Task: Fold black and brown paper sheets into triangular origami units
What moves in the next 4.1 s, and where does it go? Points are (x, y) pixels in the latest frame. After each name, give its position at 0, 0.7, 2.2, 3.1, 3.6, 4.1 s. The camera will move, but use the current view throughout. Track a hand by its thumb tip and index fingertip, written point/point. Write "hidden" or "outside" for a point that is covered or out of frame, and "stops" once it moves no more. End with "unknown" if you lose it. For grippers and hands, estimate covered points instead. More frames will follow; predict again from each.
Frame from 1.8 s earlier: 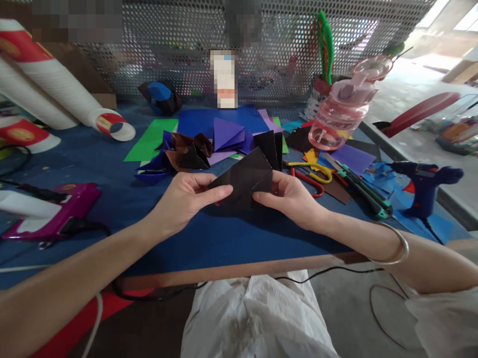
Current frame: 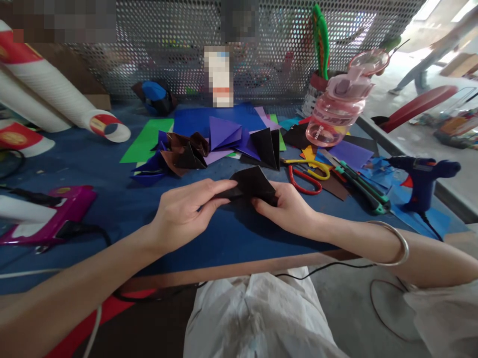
black origami paper: (251, 186) (249, 203) (235, 199) (225, 194) (235, 200) (239, 200)
left hand: (225, 196)/(236, 186) (231, 203)/(239, 200) (230, 199)/(228, 212) (235, 191)/(231, 203) (236, 203)/(234, 219) (238, 206)/(236, 224)
right hand: (257, 203)/(258, 206) (255, 214)/(235, 210) (243, 204)/(249, 210) (241, 211)/(239, 209) (241, 206)/(250, 197) (244, 205)/(250, 210)

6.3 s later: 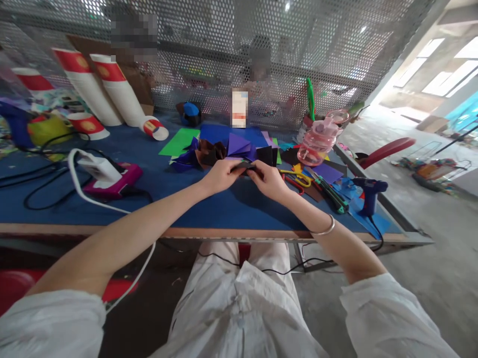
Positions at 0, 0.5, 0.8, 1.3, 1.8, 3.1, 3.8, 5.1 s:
right hand: (248, 172)/(249, 175) (247, 173)/(255, 184) (248, 171)/(260, 181) (245, 176)/(248, 186) (249, 168)/(254, 180) (245, 176)/(253, 186) (246, 174)/(255, 184) (252, 166)/(258, 176)

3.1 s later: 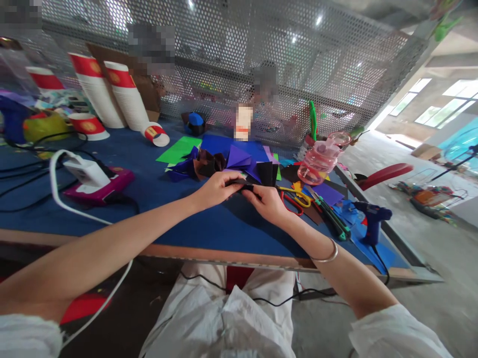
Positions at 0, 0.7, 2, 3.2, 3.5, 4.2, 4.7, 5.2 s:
black origami paper: (245, 186) (241, 181) (254, 173) (251, 178) (250, 182) (249, 177) (250, 174) (222, 144)
left hand: (245, 186)/(246, 189) (242, 184)/(244, 188) (244, 180)/(239, 193) (245, 187)/(239, 193) (243, 186)/(240, 194) (243, 183)/(242, 190) (241, 181)/(237, 191) (205, 148)/(206, 156)
right hand: (243, 191)/(251, 203) (244, 190)/(253, 201) (252, 182)/(257, 193) (245, 189)/(256, 199) (242, 193)/(248, 203) (246, 187)/(254, 200) (251, 184)/(252, 197) (250, 185)/(251, 197)

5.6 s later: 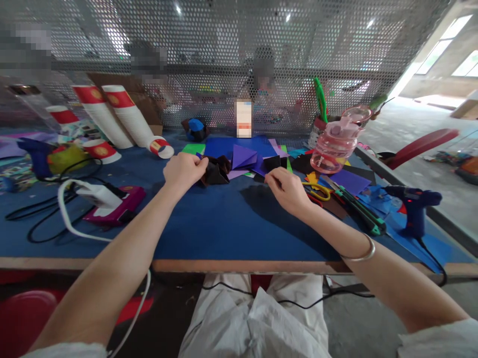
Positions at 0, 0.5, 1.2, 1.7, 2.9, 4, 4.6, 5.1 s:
black origami paper: (275, 163) (274, 166) (244, 176) (246, 181) (240, 188) (252, 187) (253, 198) (264, 197)
left hand: (206, 160)/(202, 171) (224, 161)/(217, 176) (241, 173)/(244, 165) (240, 175)/(244, 168) (251, 196)/(255, 184) (261, 201)/(262, 196) (263, 202)/(262, 195) (265, 198)/(262, 194)
right hand: (268, 176)/(267, 185) (279, 172)/(275, 168) (272, 184)/(253, 167) (268, 184)/(252, 175) (250, 201)/(249, 200) (257, 184)/(265, 177) (259, 184)/(260, 187) (256, 181)/(257, 183)

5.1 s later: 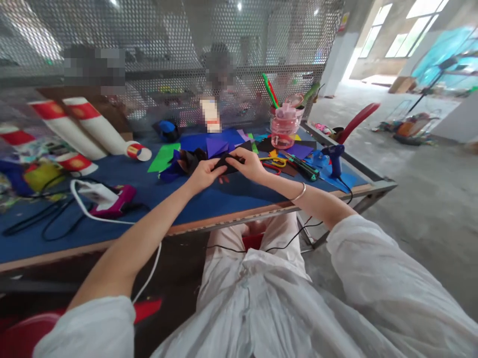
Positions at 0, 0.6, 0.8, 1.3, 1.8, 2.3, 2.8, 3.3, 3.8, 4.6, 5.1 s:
left hand: (231, 168)/(231, 168) (232, 166)/(232, 168) (232, 166)/(231, 168) (233, 166)/(230, 171) (233, 168)/(230, 173) (233, 167)/(230, 171) (232, 165)/(231, 169) (233, 167)/(230, 171) (232, 170)/(229, 175) (228, 161)/(226, 167) (223, 155)/(224, 168)
right hand: (225, 158)/(226, 161) (226, 160)/(227, 162) (224, 160)/(227, 162) (226, 158)/(229, 163) (226, 158)/(227, 163) (224, 162)/(229, 164) (226, 160)/(232, 164) (225, 160)/(230, 164) (229, 154)/(232, 159) (232, 146)/(237, 153) (232, 145)/(239, 153)

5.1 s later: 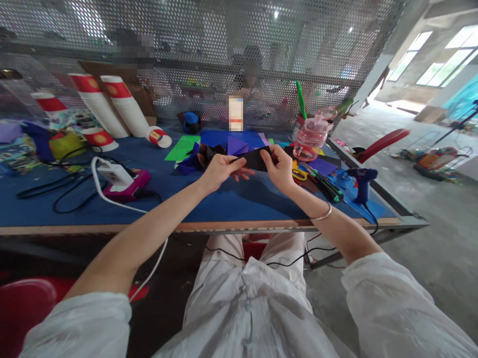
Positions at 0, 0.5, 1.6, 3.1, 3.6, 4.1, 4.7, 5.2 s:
black origami paper: (253, 159) (262, 155) (257, 157) (252, 183) (248, 182) (247, 186) (246, 192) (250, 186)
left hand: (251, 159)/(246, 171) (247, 155)/(249, 165) (242, 158)/(238, 165) (247, 196)/(252, 196) (247, 192)/(249, 198) (248, 200)/(251, 197) (246, 199)/(243, 201) (244, 198)/(244, 200)
right hand: (262, 149)/(266, 158) (270, 143)/(271, 153) (265, 146)/(267, 155) (246, 182)/(247, 182) (246, 182)/(244, 175) (244, 178)/(242, 173) (238, 171)/(233, 169) (251, 168)/(245, 167)

